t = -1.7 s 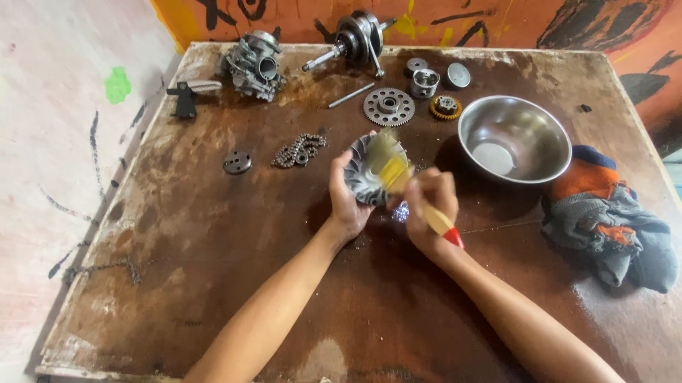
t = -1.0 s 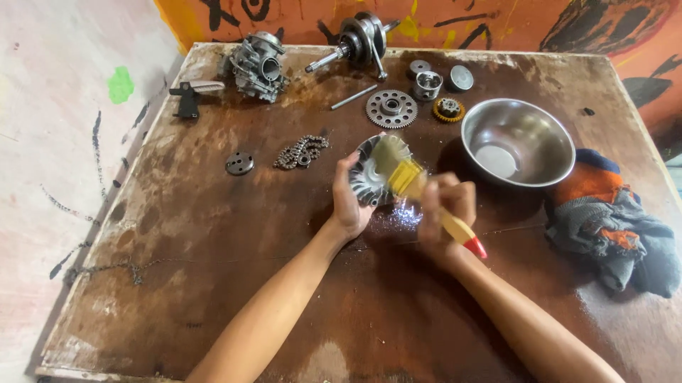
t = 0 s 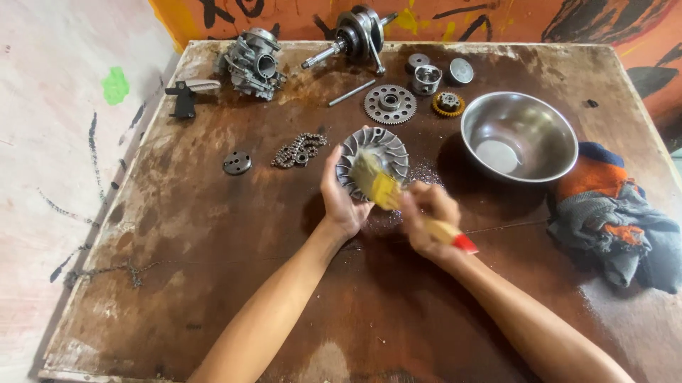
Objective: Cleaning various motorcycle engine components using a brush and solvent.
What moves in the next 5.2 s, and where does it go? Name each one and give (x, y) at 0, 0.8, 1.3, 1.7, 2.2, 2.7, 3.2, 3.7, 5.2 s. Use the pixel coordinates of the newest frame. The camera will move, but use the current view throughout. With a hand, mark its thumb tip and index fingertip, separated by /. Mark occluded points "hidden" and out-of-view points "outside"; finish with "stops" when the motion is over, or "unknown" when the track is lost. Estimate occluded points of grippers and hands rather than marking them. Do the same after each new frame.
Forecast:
yellow paintbrush with red-tipped handle: (408, 206) (405, 209) (409, 195) (421, 193) (413, 199) (418, 195) (408, 198) (422, 189) (422, 188)
left hand: (335, 147)/(369, 133) (342, 146)/(382, 146) (343, 144)/(380, 142) (334, 144)/(371, 134) (337, 157)/(359, 120) stops
right hand: (405, 196)/(418, 203) (400, 197)/(410, 206) (407, 187)/(414, 189) (420, 184)/(431, 190) (410, 193)/(423, 197) (417, 184)/(426, 188) (404, 191)/(416, 194) (417, 181)/(426, 184) (420, 177)/(429, 181)

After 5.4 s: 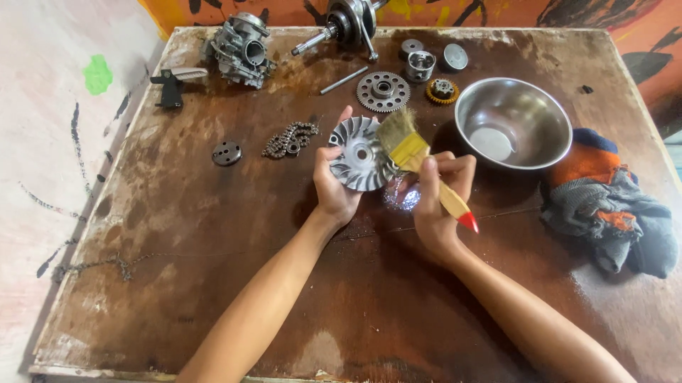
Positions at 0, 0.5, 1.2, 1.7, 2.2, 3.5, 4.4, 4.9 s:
left hand: (335, 146)/(354, 108) (338, 143)/(353, 106) (335, 142)/(361, 111) (343, 156)/(351, 108) (338, 138)/(367, 111) (348, 155)/(354, 107) (318, 135)/(341, 106) (340, 156)/(342, 108)

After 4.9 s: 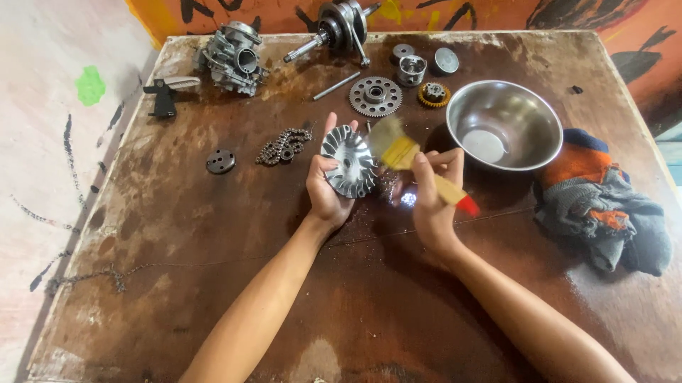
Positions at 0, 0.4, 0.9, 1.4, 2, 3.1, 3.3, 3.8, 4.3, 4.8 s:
round finned metal pulley: (348, 161) (350, 166) (355, 164) (352, 159) (356, 157) (351, 157) (363, 163) (366, 168) (358, 152) (354, 153)
yellow paintbrush with red-tipped handle: (421, 169) (395, 184) (413, 176) (417, 173) (407, 181) (424, 168) (529, 116) (556, 97) (422, 161) (419, 171)
left hand: (332, 161)/(333, 113) (324, 142)/(354, 126) (351, 155)/(353, 127) (351, 160)/(341, 122) (330, 141)/(349, 115) (341, 145)/(344, 116) (346, 145)/(358, 121) (350, 147)/(365, 124) (361, 155)/(375, 141) (329, 138)/(349, 111)
right hand: (420, 156)/(428, 161) (390, 175)/(402, 178) (410, 162)/(420, 170) (415, 159)/(424, 167) (404, 171)/(414, 174) (411, 154)/(424, 163) (520, 93)/(537, 110) (546, 82)/(551, 92) (419, 145)/(425, 155) (422, 156)/(426, 168)

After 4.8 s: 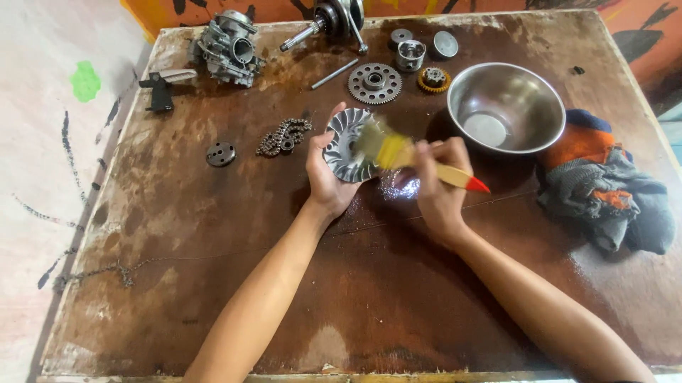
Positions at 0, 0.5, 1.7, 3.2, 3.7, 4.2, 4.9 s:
round finned metal pulley: (353, 145) (360, 155) (366, 151) (364, 152) (363, 153) (361, 153) (358, 151)
left hand: (326, 131)/(346, 101) (341, 137)/(361, 107) (367, 153)/(352, 100) (345, 133)/(377, 112) (355, 149)/(349, 107) (326, 125)/(365, 108) (357, 147)/(374, 129)

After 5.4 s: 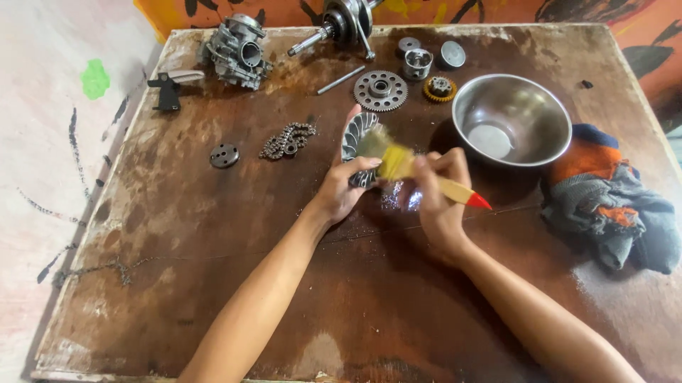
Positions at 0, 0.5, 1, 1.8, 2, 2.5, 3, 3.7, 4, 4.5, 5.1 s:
round finned metal pulley: (362, 150) (355, 155) (366, 157) (361, 167) (357, 166) (356, 162) (368, 158) (357, 155) (361, 158) (352, 154) (352, 153)
yellow paintbrush with red-tipped handle: (422, 173) (412, 179) (424, 172) (427, 168) (415, 180) (405, 180) (419, 169) (412, 179) (421, 172) (410, 177) (420, 167)
left hand: (375, 161)/(356, 111) (344, 143)/(351, 107) (374, 172)/(361, 108) (348, 156)/(359, 108) (344, 162)/(351, 108) (328, 140)/(355, 110) (358, 148)/(364, 111) (368, 165)/(353, 110) (370, 159)/(351, 112) (311, 133)/(348, 112) (344, 155)/(341, 102)
right hand: (421, 161)/(432, 169) (412, 167)/(421, 174) (423, 160)/(434, 169) (431, 157)/(439, 169) (413, 167)/(425, 176) (403, 172)/(416, 177) (417, 162)/(427, 169) (409, 167)/(420, 175) (419, 157)/(429, 165) (408, 164)/(418, 170) (421, 158)/(430, 162)

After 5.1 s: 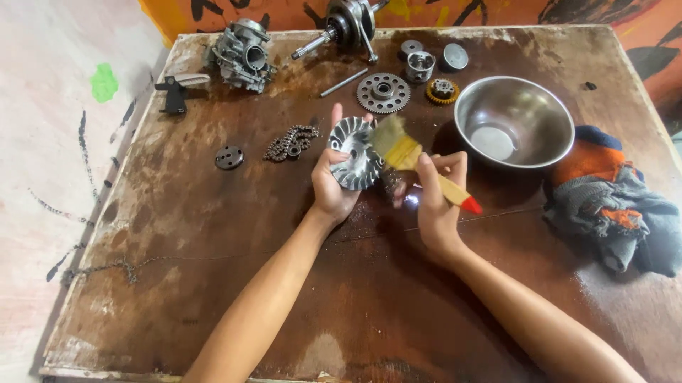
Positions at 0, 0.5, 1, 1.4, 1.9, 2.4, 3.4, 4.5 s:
yellow paintbrush with red-tipped handle: (422, 167) (423, 168) (421, 168) (412, 173) (444, 149) (523, 115) (412, 176) (425, 169)
left hand: (346, 155)/(344, 103) (338, 141)/(353, 112) (333, 138)/(341, 109) (344, 149)/(352, 105) (346, 142)/(354, 107) (337, 127)/(387, 139) (333, 136)/(368, 133) (323, 128)/(354, 107)
right hand: (424, 158)/(432, 163) (425, 153)/(431, 163) (423, 157)/(429, 164) (412, 163)/(422, 169) (440, 134)/(449, 144) (510, 105)/(526, 110) (415, 160)/(428, 170) (421, 157)/(430, 167)

